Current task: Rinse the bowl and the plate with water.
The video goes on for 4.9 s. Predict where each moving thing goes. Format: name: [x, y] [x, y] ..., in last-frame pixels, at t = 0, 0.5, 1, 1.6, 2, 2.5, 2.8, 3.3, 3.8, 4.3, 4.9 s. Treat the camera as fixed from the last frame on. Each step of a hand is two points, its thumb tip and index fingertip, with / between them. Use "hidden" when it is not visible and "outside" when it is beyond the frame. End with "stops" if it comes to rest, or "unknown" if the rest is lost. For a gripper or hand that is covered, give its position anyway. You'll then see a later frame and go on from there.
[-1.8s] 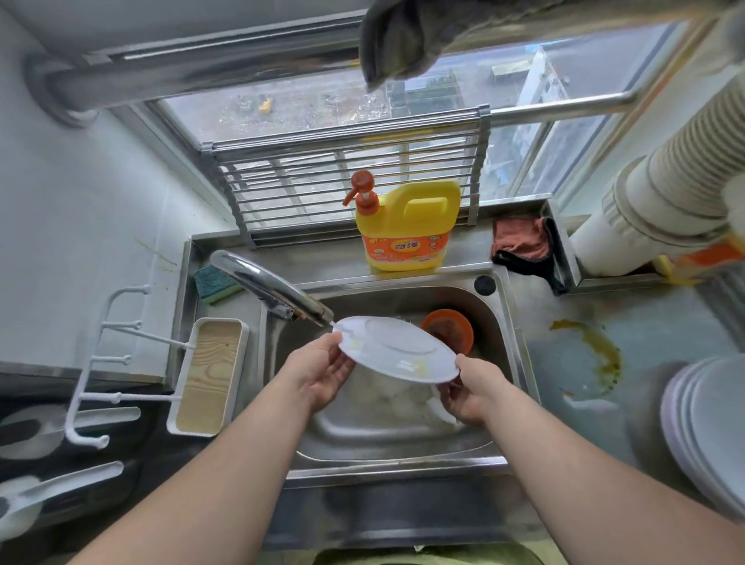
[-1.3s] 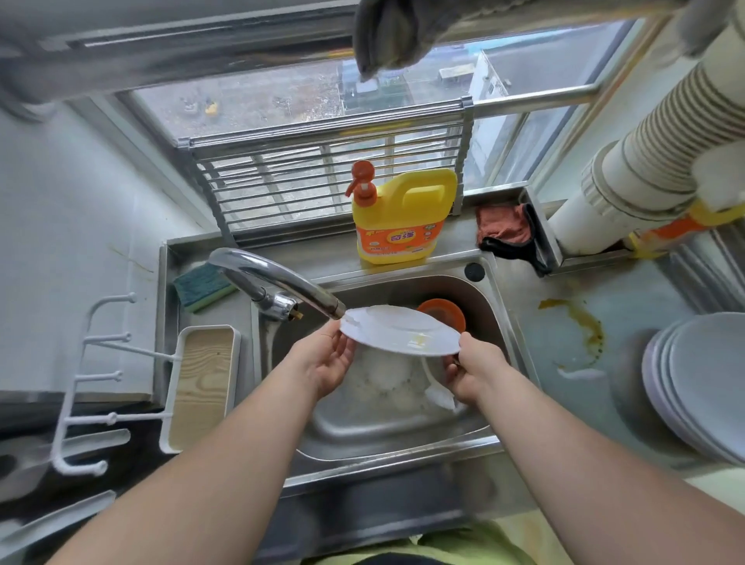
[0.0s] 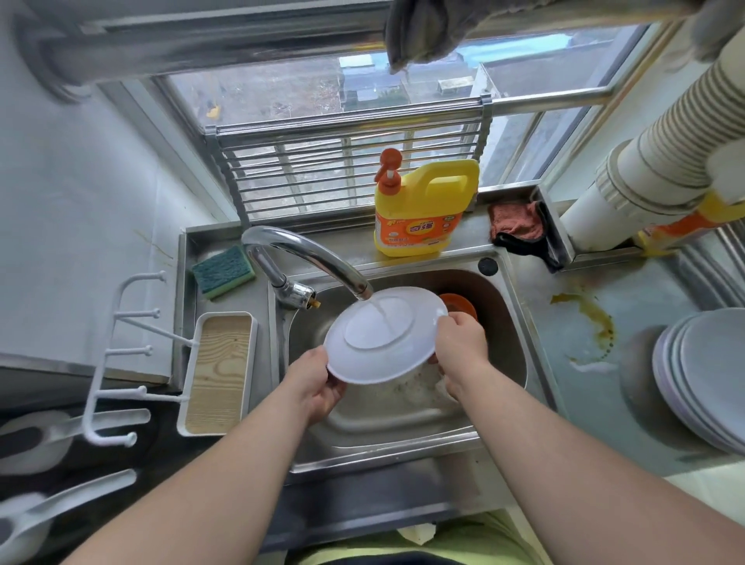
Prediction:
white plate: [385, 334] [402, 316] [361, 316] [400, 314] [373, 338] [359, 351] [384, 353] [413, 347] [384, 336] [427, 350] [373, 335]
left hand: [343, 351]/[349, 346] [348, 305]/[362, 310] [306, 330]/[323, 336] [351, 316]/[360, 317] [330, 366]/[336, 364] [330, 371]/[348, 376] [334, 376]/[349, 380] [364, 336]/[369, 343] [345, 350]/[349, 357] [382, 352]/[385, 351] [324, 300]/[328, 300]
right hand: [445, 326]/[433, 330] [466, 321]/[454, 328] [414, 286]/[410, 300] [465, 309]/[456, 314] [435, 312]/[427, 307] [397, 321]/[390, 318] [451, 343]/[442, 339] [483, 362]/[471, 356] [454, 318]/[442, 312] [491, 306]/[489, 330] [429, 331]/[415, 339]

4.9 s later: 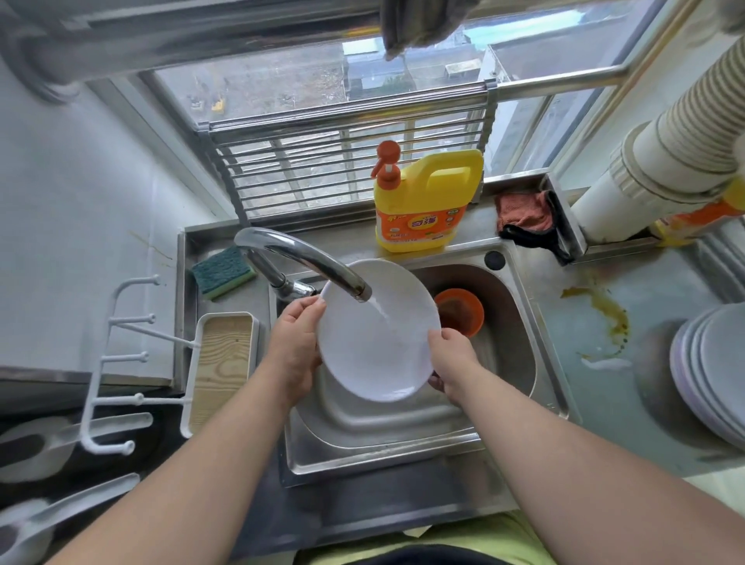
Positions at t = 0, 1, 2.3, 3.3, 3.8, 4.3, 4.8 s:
white plate: [378, 331] [379, 350] [711, 350] outside stops
small orange bowl: [459, 312] [459, 312] [459, 312] [459, 312] [453, 315] [407, 343] [376, 357]
left hand: [324, 300]/[328, 300] [319, 337]/[337, 335] [721, 351]/[721, 346] [441, 339]/[452, 333] [384, 366]/[389, 359] [386, 330]/[396, 338] [381, 351]/[398, 378]
right hand: [434, 329]/[419, 338] [447, 331]/[432, 333] outside [544, 313]/[531, 312] [479, 322]/[487, 304] [433, 345]/[425, 335] [397, 322]/[402, 353]

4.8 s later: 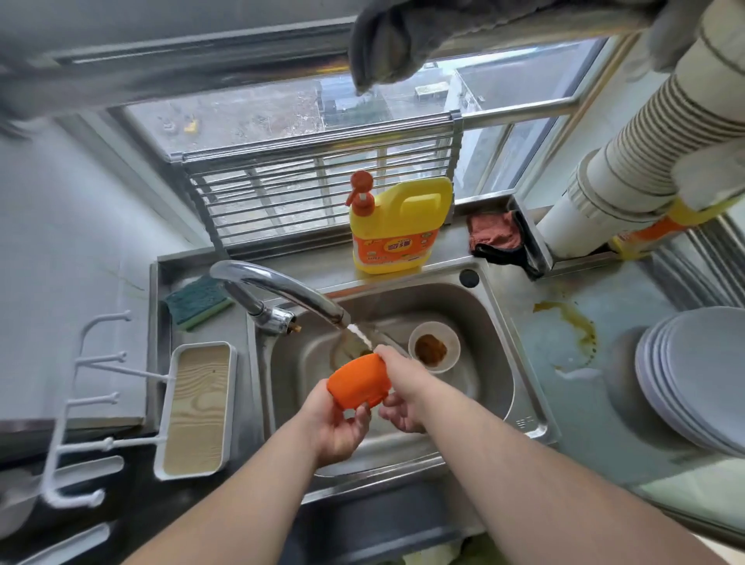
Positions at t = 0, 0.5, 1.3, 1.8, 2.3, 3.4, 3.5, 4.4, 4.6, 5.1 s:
small orange bowl: [359, 381] [362, 367] [384, 356] [361, 349] [372, 338] [358, 356] [362, 358] [363, 343] [355, 343] [389, 337]
left hand: [363, 374]/[381, 400] [361, 352]/[389, 380] [356, 334]/[369, 338] [335, 346]/[350, 358] [342, 332]/[357, 346] [344, 325]/[369, 347] [353, 335]/[369, 345] [363, 342]/[348, 320] [347, 320]/[342, 321] [373, 327]/[391, 329]
right hand: [378, 344]/[384, 375] [383, 326]/[380, 336] [407, 334]/[396, 365] [380, 326]/[377, 350] [398, 329]/[394, 335] [364, 349]/[355, 345] [359, 359]/[352, 360] [388, 330]/[372, 338] [387, 332]/[366, 347] [414, 303]/[408, 296]

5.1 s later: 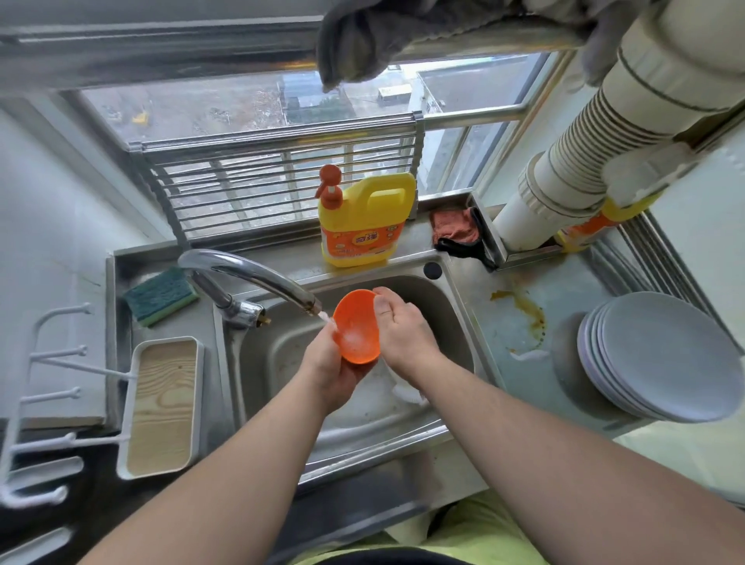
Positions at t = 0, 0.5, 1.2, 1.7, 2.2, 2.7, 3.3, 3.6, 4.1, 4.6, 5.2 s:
small orange bowl: [359, 326] [319, 339] [346, 362] [325, 332] [365, 327] [328, 349] [339, 341] [350, 336] [313, 343] [332, 352] [351, 354]
left hand: [342, 316]/[360, 318] [324, 315]/[321, 302] [332, 353]/[341, 371] [293, 312]/[305, 304] [342, 329]/[355, 329] [302, 328]/[312, 326] [295, 321]/[332, 340] [331, 309]/[345, 319] [291, 327]/[315, 330] [308, 322]/[337, 344] [327, 372]/[337, 323]
right hand: [382, 292]/[376, 286] [341, 330]/[330, 346] [375, 330]/[373, 358] [355, 314]/[346, 331] [392, 295]/[385, 290] [355, 327]/[343, 352] [369, 311]/[363, 334] [381, 311]/[368, 340] [329, 306]/[329, 323] [351, 320]/[348, 323] [367, 332]/[372, 332]

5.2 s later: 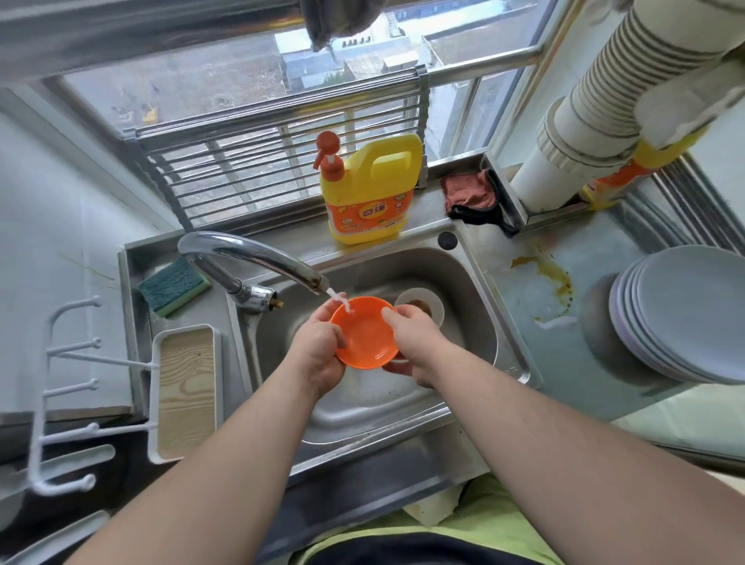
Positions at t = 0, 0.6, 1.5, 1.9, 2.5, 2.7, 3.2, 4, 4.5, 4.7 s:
small orange bowl: [365, 332] [365, 312] [440, 330] [630, 287] [708, 312] [714, 315] stops
small white bowl: [420, 309] [420, 309] [420, 309] [420, 309] [420, 309] [420, 309] [416, 313] [373, 330] [350, 325] [358, 317]
left hand: [343, 351]/[350, 301] [339, 308]/[367, 311] [413, 311]/[423, 327] [629, 269]/[620, 287] [597, 314]/[614, 312] [473, 333]/[489, 321] [374, 351]/[380, 340] [354, 328]/[360, 328] [329, 343]/[337, 312] [335, 340]/[342, 303]
right hand: [381, 308]/[387, 309] [377, 282]/[374, 277] [483, 307]/[475, 325] [722, 269]/[694, 273] outside [633, 268]/[613, 257] [438, 315]/[445, 298] [401, 328]/[390, 324] [377, 304]/[360, 309] [386, 295]/[371, 292]

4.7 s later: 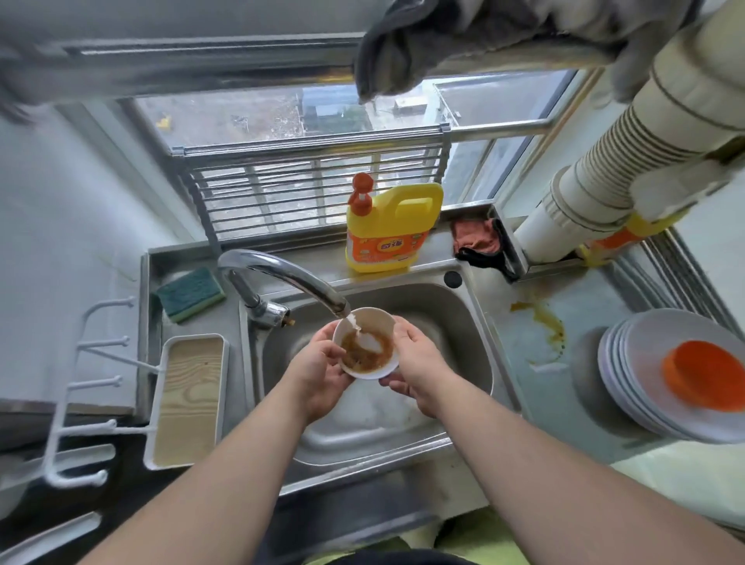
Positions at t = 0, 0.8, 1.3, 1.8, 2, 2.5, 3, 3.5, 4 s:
small white bowl: [368, 343] [381, 371] [362, 356] [334, 349] [340, 343] [381, 337] [361, 363] [349, 340] [352, 351]
left hand: [344, 363]/[354, 328] [366, 372]/[398, 393] [337, 350]/[353, 353] [312, 339]/[316, 327] [316, 348]/[324, 324] [348, 320]/[365, 323] [333, 337]/[344, 351] [321, 330]/[340, 335] [320, 355]/[352, 363]
right hand: [397, 324]/[382, 321] [392, 332]/[396, 384] [394, 354]/[384, 367] [362, 342]/[351, 350] [367, 321]/[359, 332] [405, 305]/[403, 323] [395, 338]/[393, 357] [367, 347]/[369, 351] [369, 323]/[359, 333]

